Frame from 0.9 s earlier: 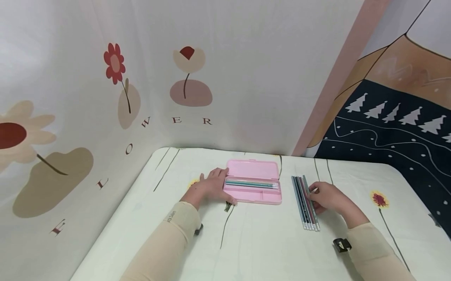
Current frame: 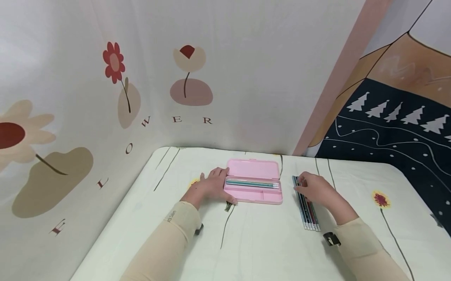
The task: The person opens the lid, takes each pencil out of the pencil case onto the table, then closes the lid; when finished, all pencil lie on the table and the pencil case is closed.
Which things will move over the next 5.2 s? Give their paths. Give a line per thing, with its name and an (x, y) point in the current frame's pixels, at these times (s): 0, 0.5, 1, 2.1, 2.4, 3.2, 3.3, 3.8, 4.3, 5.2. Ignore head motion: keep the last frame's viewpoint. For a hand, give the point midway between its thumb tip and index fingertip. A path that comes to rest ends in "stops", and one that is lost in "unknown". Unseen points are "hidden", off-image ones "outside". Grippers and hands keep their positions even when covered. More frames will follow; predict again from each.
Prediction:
teal striped pencil: hidden hidden hidden (241, 185) (241, 184) (267, 178) (270, 178) (295, 187) (313, 200) (314, 204)
right hand: (290, 187) (252, 187) (245, 190) (244, 191) (244, 190) (259, 180) (263, 180) (287, 185) (306, 190) (307, 195)

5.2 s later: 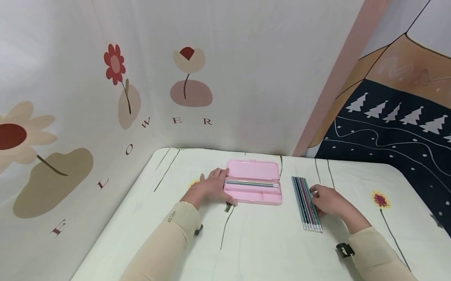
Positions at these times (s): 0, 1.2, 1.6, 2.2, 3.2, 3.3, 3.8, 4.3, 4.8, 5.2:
teal striped pencil: (252, 184) (252, 184) (241, 186) (240, 188) (257, 184) (261, 186) (279, 191) (308, 196) (318, 203) (316, 204)
right hand: (307, 195) (246, 185) (245, 188) (243, 192) (254, 189) (257, 190) (271, 191) (300, 189) (310, 197) (309, 198)

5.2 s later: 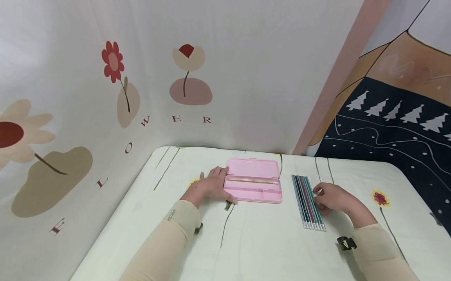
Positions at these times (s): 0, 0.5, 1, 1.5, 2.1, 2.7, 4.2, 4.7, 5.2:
yellow pencil: (252, 180) (252, 180) (252, 180) (241, 181) (240, 185) (242, 185) (277, 181) (299, 190) (318, 200)
right hand: (309, 196) (288, 184) (249, 184) (244, 189) (241, 189) (242, 190) (268, 179) (289, 186) (309, 194)

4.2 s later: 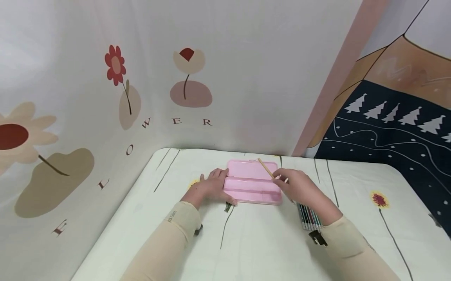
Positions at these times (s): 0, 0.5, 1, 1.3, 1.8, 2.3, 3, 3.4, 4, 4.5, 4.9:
yellow pencil: (276, 182) (297, 190) (316, 201) (319, 204) stops
right hand: (267, 181) (288, 187) (308, 196) (311, 198) (310, 197) (311, 197) (259, 186) (243, 189) (240, 192) stops

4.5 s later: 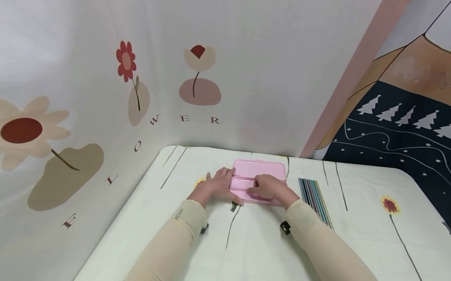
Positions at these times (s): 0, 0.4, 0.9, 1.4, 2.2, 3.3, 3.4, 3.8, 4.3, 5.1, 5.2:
yellow pencil: hidden (249, 188) (265, 178) (294, 184) (331, 208) (329, 209) (329, 209) (330, 210) hidden hidden hidden
right hand: (246, 192) (245, 191) (258, 181) (284, 182) (322, 199) (319, 199) (319, 197) (298, 181) (277, 165) (272, 175) (272, 178)

